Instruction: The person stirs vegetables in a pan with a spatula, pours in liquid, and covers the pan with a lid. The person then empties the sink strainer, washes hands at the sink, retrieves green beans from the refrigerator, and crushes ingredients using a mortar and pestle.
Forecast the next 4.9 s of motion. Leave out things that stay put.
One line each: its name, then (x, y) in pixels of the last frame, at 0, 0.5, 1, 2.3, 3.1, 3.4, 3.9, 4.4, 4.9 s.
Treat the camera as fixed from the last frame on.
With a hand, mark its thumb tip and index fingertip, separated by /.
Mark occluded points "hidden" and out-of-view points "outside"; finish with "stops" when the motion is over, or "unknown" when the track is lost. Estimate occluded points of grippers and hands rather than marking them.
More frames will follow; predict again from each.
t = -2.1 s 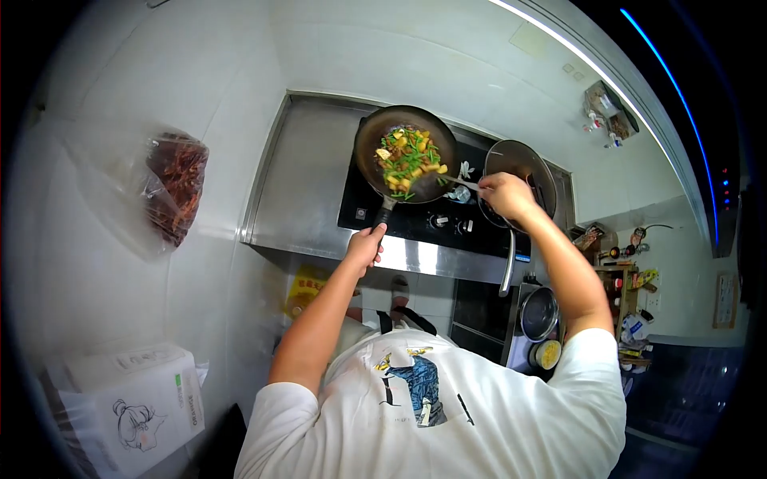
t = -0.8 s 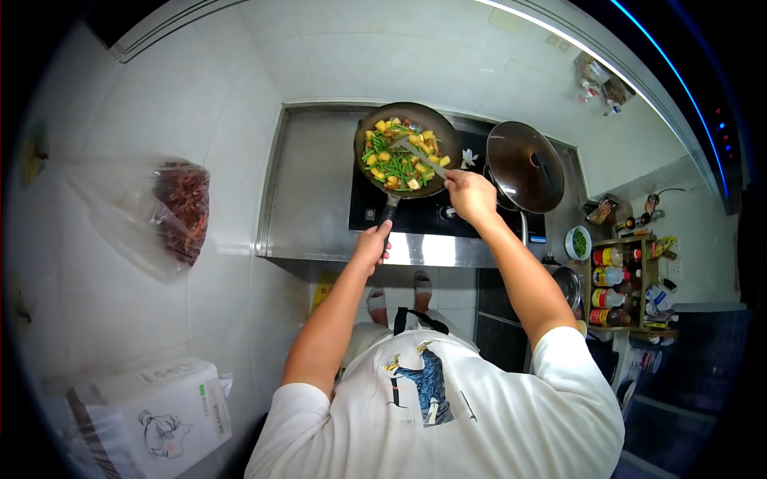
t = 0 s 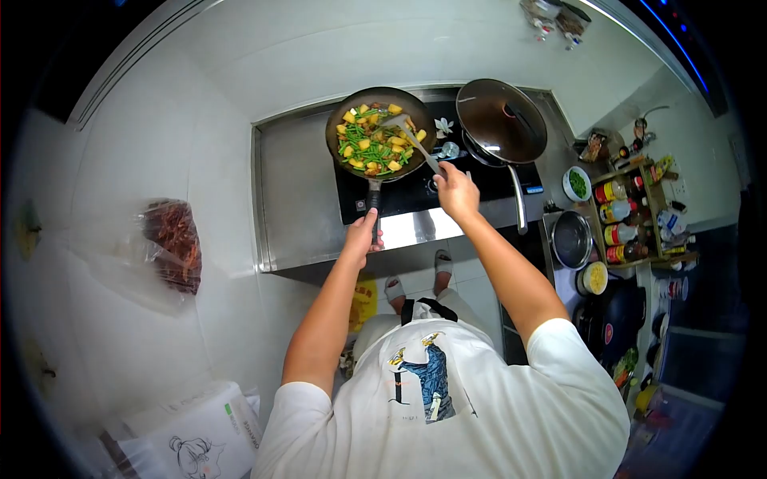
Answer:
metal spatula: (416, 143) (413, 163) stops
small steel bowl: (572, 238) (572, 238) (575, 239) (451, 117) (438, 104) (441, 95) stops
left hand: (374, 209)/(379, 220) (371, 211)/(376, 223) (348, 223)/(359, 236) (353, 316)/(354, 319) (343, 323)/(346, 327) stops
right hand: (438, 176)/(443, 165) (461, 241)/(460, 243) (560, 256)/(553, 255) (473, 144)/(468, 149) (458, 121)/(454, 127) (459, 111)/(454, 115) (458, 104)/(455, 109) (457, 109)/(452, 114) (455, 110)/(459, 114)

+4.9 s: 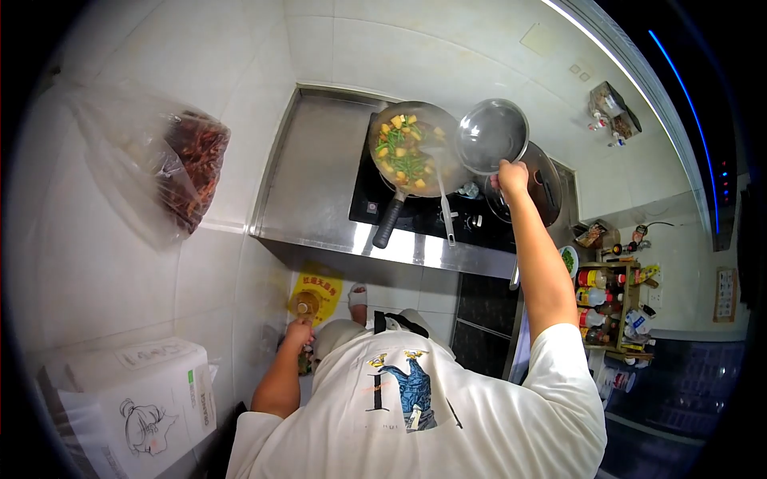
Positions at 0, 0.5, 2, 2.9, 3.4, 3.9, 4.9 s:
metal spatula: (442, 192) (442, 192) (442, 192) (432, 154) (433, 156) (465, 164) (448, 169)
small steel bowl: (493, 137) (458, 113) (543, 313) stops
left hand: (310, 320)/(312, 324) (312, 330)/(314, 333) (364, 334)/(362, 340) (394, 221)/(393, 232) stops
right hand: (503, 160)/(503, 165) (489, 153)/(500, 133) (503, 318)/(498, 320) (443, 168)/(445, 167) (468, 177)/(463, 167) (500, 182)/(496, 171) (491, 187)/(485, 189)

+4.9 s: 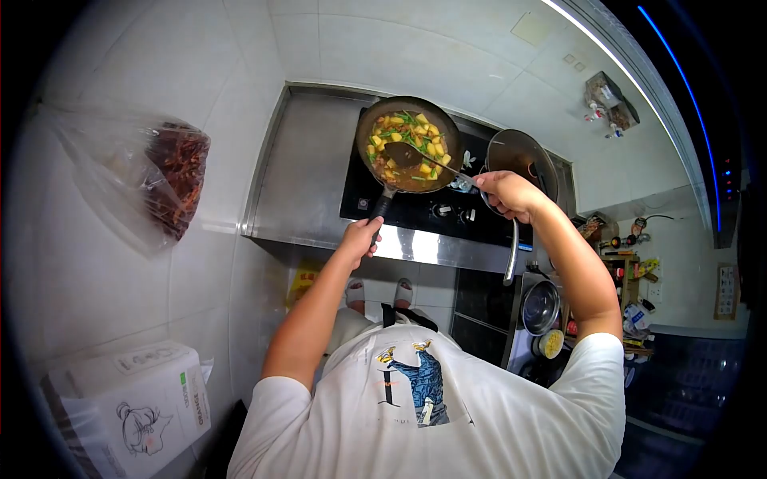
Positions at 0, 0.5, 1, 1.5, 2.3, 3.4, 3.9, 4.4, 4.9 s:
metal spatula: (436, 164) (452, 161) (456, 152) (470, 140) (446, 115) (451, 151) (469, 173) (466, 181) (443, 166)
right hand: (480, 183)/(474, 184) (487, 183)/(483, 178) (485, 166)/(485, 162) (492, 145)/(497, 150) (480, 127)/(470, 122) (478, 170)/(478, 167) (500, 194)/(501, 187) (500, 204)/(501, 199) (471, 195)/(472, 189)

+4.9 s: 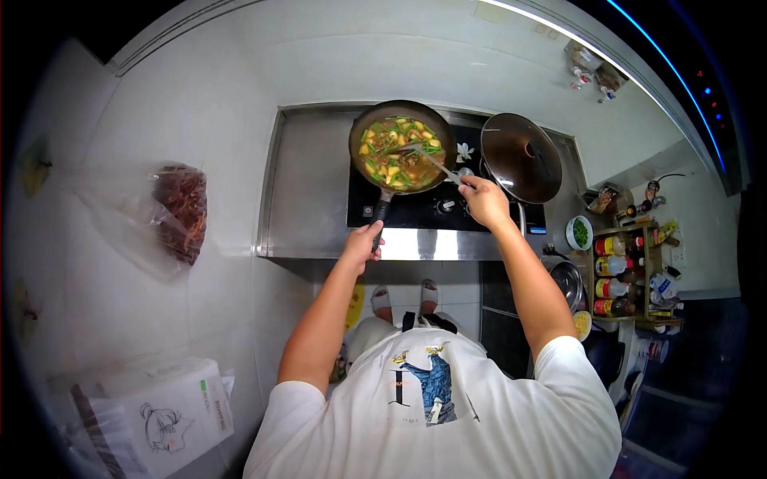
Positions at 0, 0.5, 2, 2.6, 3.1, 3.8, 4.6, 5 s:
metal spatula: (434, 162) (436, 169) (442, 162) (433, 151) (411, 149) (450, 178) (431, 178) (422, 172)
left hand: (380, 221)/(383, 233) (380, 222)/(382, 235) (380, 221)/(382, 235) (381, 222)/(382, 235) (382, 222)/(383, 235) (381, 222)/(384, 234) (350, 238)/(365, 251) (349, 281)/(355, 291)
right hand: (463, 185)/(464, 179) (462, 194)/(451, 201) (470, 184)/(469, 186) (458, 179)/(460, 166) (433, 173)/(433, 162) (484, 210)/(483, 196) (463, 213)/(459, 208) (439, 215)/(445, 201)

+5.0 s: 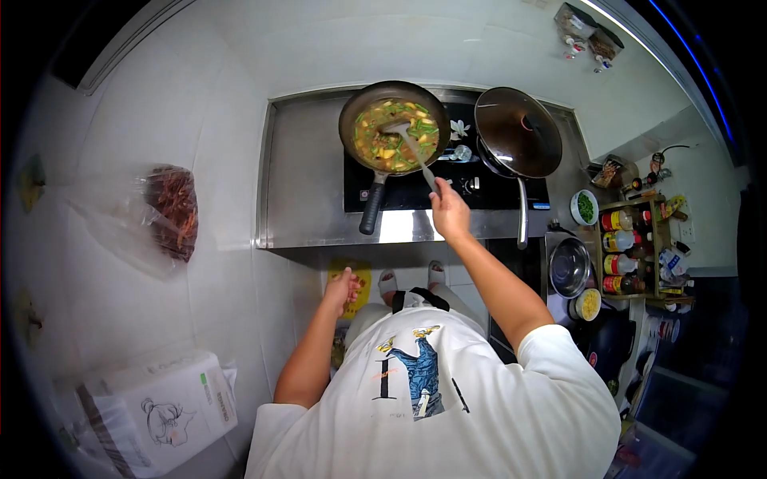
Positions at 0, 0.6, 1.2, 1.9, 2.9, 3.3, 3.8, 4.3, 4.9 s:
metal spatula: (415, 151) (424, 181) (424, 181) (424, 181) (424, 181) (424, 181) hidden hidden hidden
brown glass lid: (518, 132) (519, 131) (431, 109) (392, 120) (419, 143) stops
left hand: (348, 267)/(356, 277) (350, 306)/(353, 314) (354, 327)/(358, 335) (335, 344)/(338, 352) (421, 332)/(415, 336) (467, 355)/(462, 354) (491, 344)/(486, 343) (509, 381)/(504, 381) (519, 437)/(514, 433)
right hand: (434, 194)/(440, 179) (530, 136)/(545, 125) (452, 109)/(459, 100) (405, 125)/(419, 106) (508, 397)/(499, 401) (507, 428)/(503, 428) (505, 425)/(500, 424) outside outside

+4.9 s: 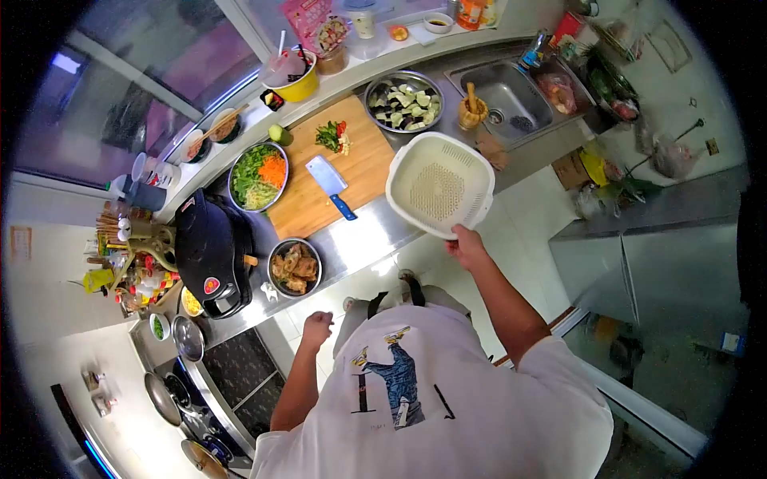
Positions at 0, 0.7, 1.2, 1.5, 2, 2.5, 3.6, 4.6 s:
white plastic colander: (440, 186) (340, 207) (376, 188) (386, 162) (392, 141) (385, 153) (269, 308) (218, 406)
large steel basin: (403, 102) (403, 102) (402, 102) (392, 108) (390, 100) (394, 79) (397, 108) (397, 108)
chopped eggplant pieces: (404, 107) (404, 107) (404, 105) (397, 103) (388, 147) (386, 159) (273, 306) (219, 403)
left hand: (331, 312)/(333, 316) (328, 256)/(333, 254) (373, 239)/(380, 243) (384, 203)/(389, 207) (389, 182)/(395, 187) (387, 194)/(392, 200) (310, 346)/(316, 333) (249, 421)/(253, 413)
right hand: (452, 227)/(447, 230) (433, 150)/(429, 164) (428, 121)/(431, 126) (438, 119)/(440, 121) (439, 97)/(428, 75) (445, 94)/(446, 92) (403, 159)/(409, 166) (206, 340)/(221, 343)

